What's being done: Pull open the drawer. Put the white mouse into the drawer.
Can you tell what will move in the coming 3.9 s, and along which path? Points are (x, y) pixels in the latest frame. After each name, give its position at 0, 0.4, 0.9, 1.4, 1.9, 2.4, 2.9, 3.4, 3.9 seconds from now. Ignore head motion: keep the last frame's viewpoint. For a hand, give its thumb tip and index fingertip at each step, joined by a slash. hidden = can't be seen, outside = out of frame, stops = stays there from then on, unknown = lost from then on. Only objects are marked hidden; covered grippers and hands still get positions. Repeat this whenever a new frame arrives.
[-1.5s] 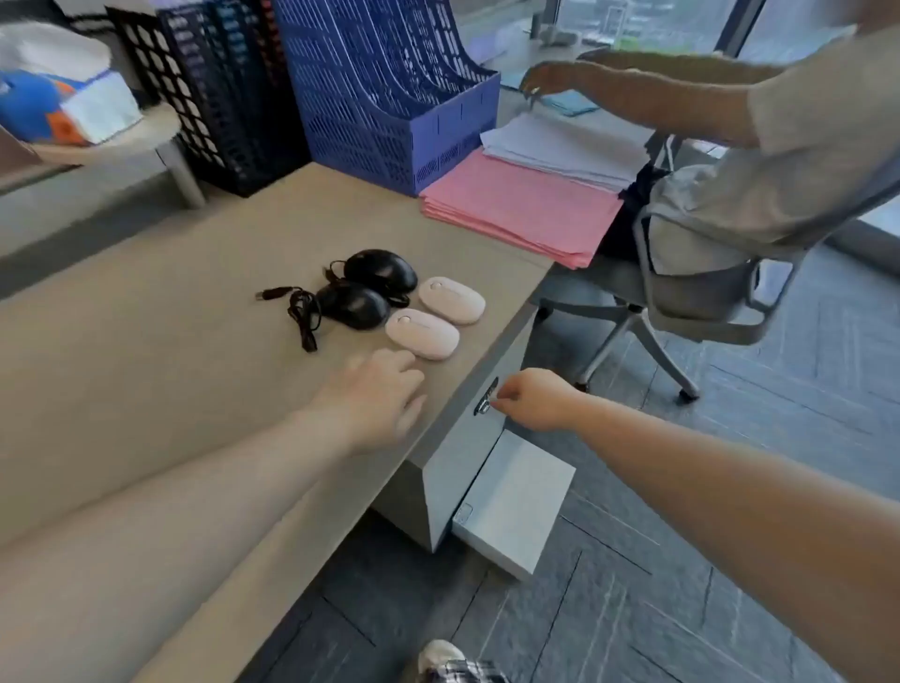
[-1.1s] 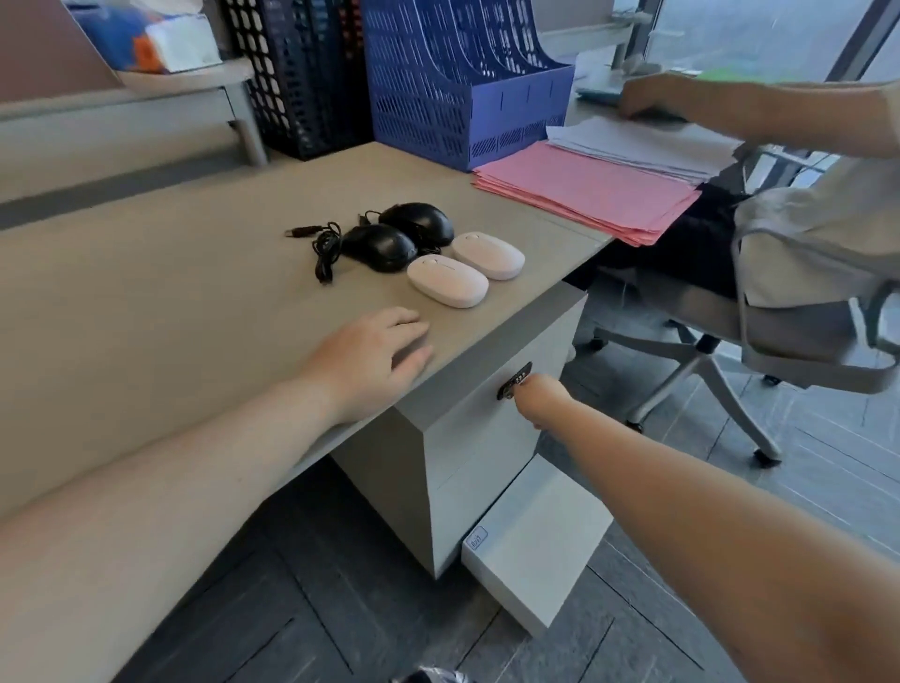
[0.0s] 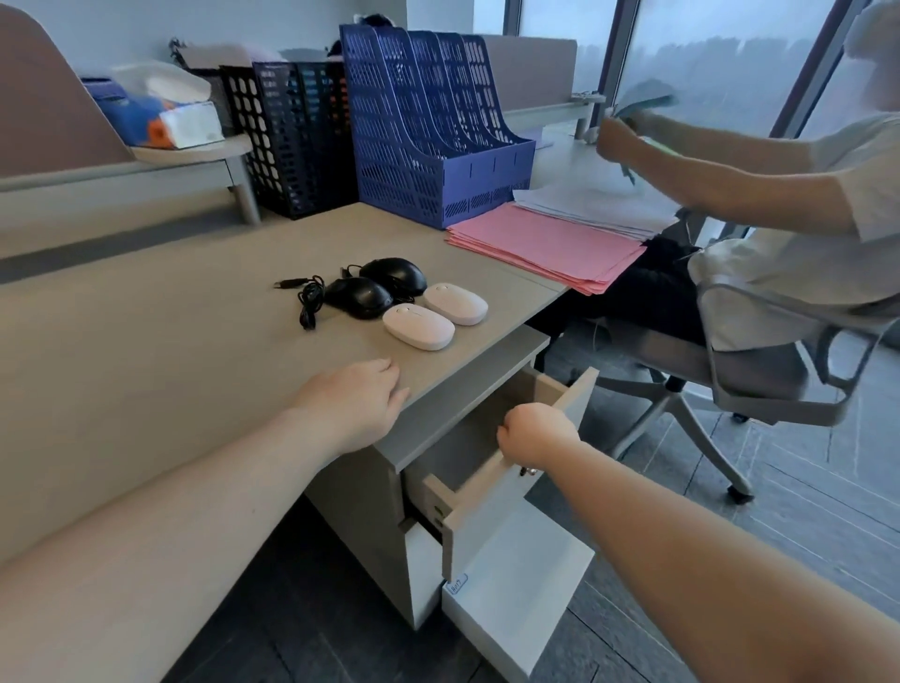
beige cabinet drawer: (513, 472) (600, 539) (617, 549) stops
white wireless mouse: (418, 327) (418, 327) (418, 327) (430, 324) (482, 343) (523, 449) (493, 473) (489, 463) (478, 467)
white wireless mouse: (456, 303) (456, 303) (456, 303) (453, 297) (527, 331) (558, 429) (515, 450) stops
left hand: (404, 384)/(394, 375) (420, 393)/(392, 402) (447, 355)/(422, 331) (465, 338)/(407, 291) (514, 363)/(455, 309) (541, 460)/(504, 421) (515, 488)/(479, 450) (513, 461)/(487, 437) (450, 298)/(439, 297)
right hand: (503, 423)/(514, 447) (589, 473)/(602, 487) (543, 370)/(554, 393) (441, 304)/(458, 272) (515, 340)/(533, 328) (546, 441)/(556, 422) (504, 462)/(518, 446) (518, 416)/(527, 417) (459, 295)/(466, 288)

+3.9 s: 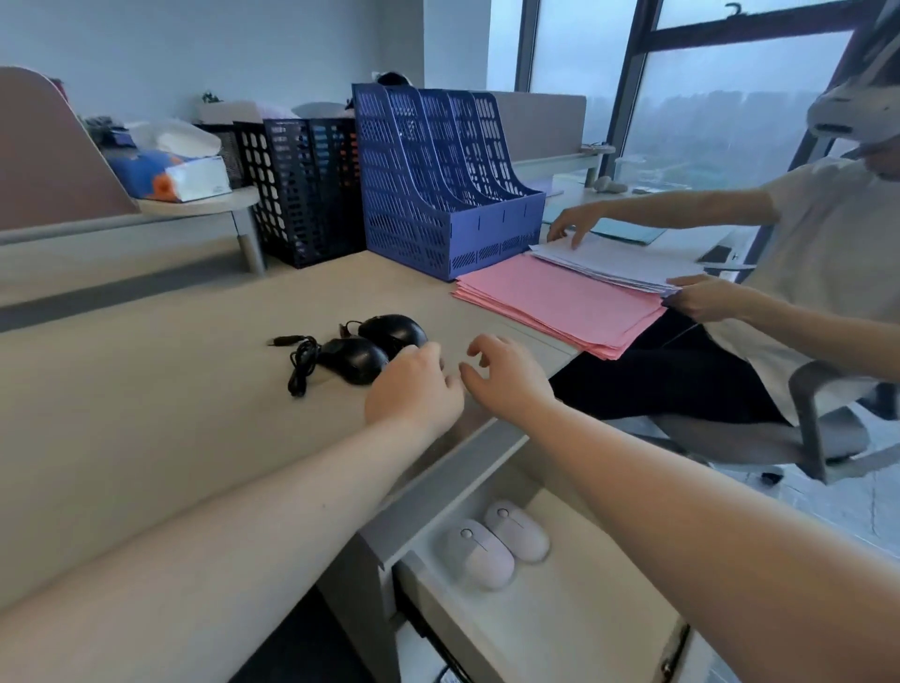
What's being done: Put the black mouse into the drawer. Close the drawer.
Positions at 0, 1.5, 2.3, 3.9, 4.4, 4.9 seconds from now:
beige cabinet drawer: (640, 641) (640, 641) (640, 641) outside (561, 605) (485, 530)
black wired mouse: (352, 360) (398, 381) (583, 588) (564, 667) (564, 667) hidden
black wired mouse: (392, 334) (459, 362) (614, 545) (595, 589) (595, 589) hidden
left hand: (452, 367)/(440, 364) (401, 393)/(405, 371) (574, 592)/(567, 560) (503, 452)/(487, 436) (441, 424)/(412, 401) (410, 404)/(386, 375)
right hand: (462, 361)/(470, 352) (457, 369)/(474, 347) (613, 558)/(618, 521) (683, 582)/(744, 553) unknown

